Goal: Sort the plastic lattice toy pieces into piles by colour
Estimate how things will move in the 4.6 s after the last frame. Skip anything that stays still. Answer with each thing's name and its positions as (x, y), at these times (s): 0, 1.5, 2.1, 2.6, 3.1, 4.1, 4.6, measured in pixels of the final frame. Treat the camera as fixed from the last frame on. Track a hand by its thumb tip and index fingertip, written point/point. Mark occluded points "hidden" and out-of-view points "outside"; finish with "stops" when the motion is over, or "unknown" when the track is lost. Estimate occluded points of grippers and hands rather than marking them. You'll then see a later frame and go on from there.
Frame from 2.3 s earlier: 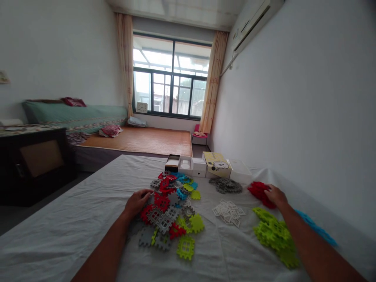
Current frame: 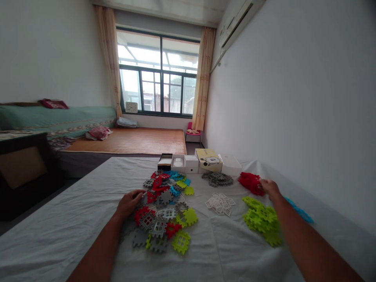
red grid lattice piece: (145, 217) (215, 205) (286, 207) (252, 181) hidden hidden hidden
red open frame piece: hidden (148, 219) (148, 219) (148, 219) (149, 222) (223, 187) (251, 182)
right hand: (260, 179)/(258, 178) (212, 202)/(212, 198) (289, 204)/(290, 203) (249, 179)/(248, 174) (148, 225)/(148, 216) (221, 189)/(220, 187) (250, 183)/(251, 178)

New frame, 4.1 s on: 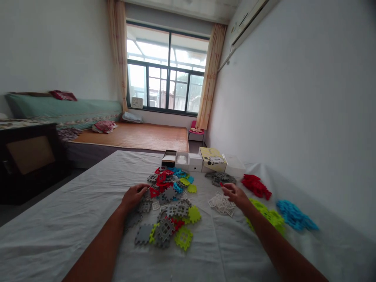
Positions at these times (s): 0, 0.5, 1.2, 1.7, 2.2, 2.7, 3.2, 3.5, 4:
red open frame piece: (226, 186) (254, 184) hidden hidden hidden hidden hidden hidden hidden
red solid tile: (177, 224) (177, 224) (171, 220) (174, 212) (241, 198) (288, 202) (254, 179) hidden hidden
right hand: (225, 188)/(224, 186) (253, 185)/(255, 180) (176, 235)/(168, 224) (179, 216)/(174, 213) (246, 205)/(245, 200) (288, 207)/(290, 206) (253, 177)/(253, 174) (196, 190)/(193, 188) (178, 188)/(175, 184)

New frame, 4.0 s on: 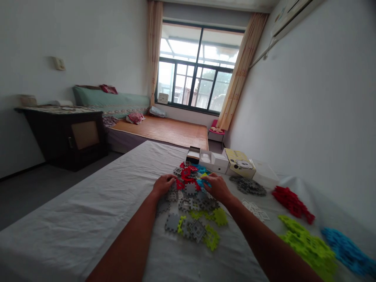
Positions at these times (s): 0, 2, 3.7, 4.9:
blue lattice piece: (202, 183) (370, 250) hidden hidden
red lattice piece: hidden (192, 181) (303, 198) hidden
right hand: (205, 185)/(201, 180) outside (308, 196)/(307, 193) (184, 174)/(185, 169)

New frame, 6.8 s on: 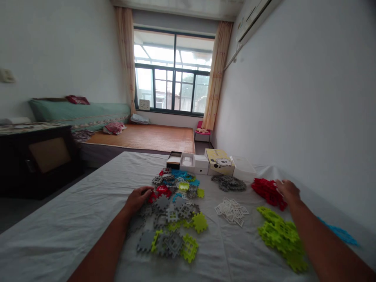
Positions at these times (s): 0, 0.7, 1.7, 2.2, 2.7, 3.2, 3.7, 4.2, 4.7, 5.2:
red lattice piece: (163, 191) (159, 194) (195, 194) (226, 193) (269, 185) hidden hidden hidden hidden hidden
red solid tile: hidden hidden (194, 200) (198, 206) (198, 206) (198, 206) (196, 205) (198, 205) (263, 184) hidden
lime green solid tile: (199, 222) (199, 222) (199, 222) (199, 222) (199, 222) (199, 222) (199, 222) (199, 222) (199, 222) (207, 223)

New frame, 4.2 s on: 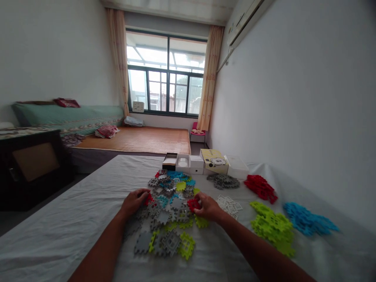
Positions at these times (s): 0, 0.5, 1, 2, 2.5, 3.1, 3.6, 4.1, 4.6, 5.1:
red solid tile: (193, 204) (254, 180) hidden hidden hidden hidden hidden hidden hidden hidden
lime green grid lattice piece: (186, 245) (186, 245) (186, 245) (186, 245) (228, 220) hidden hidden hidden hidden hidden
grey lattice piece: hidden hidden (187, 213) (187, 213) (187, 213) (187, 213) (187, 214) (211, 179) hidden hidden
right hand: (195, 211)/(195, 201) (256, 178)/(258, 176) (205, 237)/(194, 220) (196, 260)/(192, 235) (234, 231)/(232, 219) (231, 227)/(227, 215) (189, 225)/(182, 211) (213, 179)/(212, 173) (192, 205)/(193, 207) (191, 210)/(191, 202)

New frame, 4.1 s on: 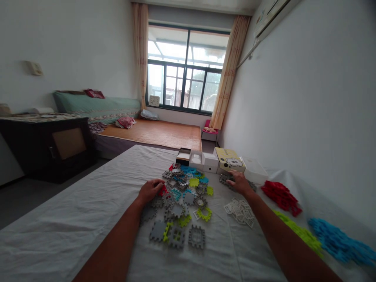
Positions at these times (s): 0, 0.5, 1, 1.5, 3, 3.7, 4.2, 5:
grey lattice piece: (202, 190) (202, 190) (203, 196) (228, 184) (225, 183) hidden hidden hidden
white lattice piece: hidden hidden hidden (198, 198) (232, 208) hidden hidden hidden
right hand: (229, 179)/(228, 172) (206, 202)/(207, 203) (205, 207)/(205, 198) (226, 187)/(227, 180) (233, 194)/(233, 197) (209, 192)/(208, 190) (209, 189)/(208, 189) (182, 217)/(178, 212)

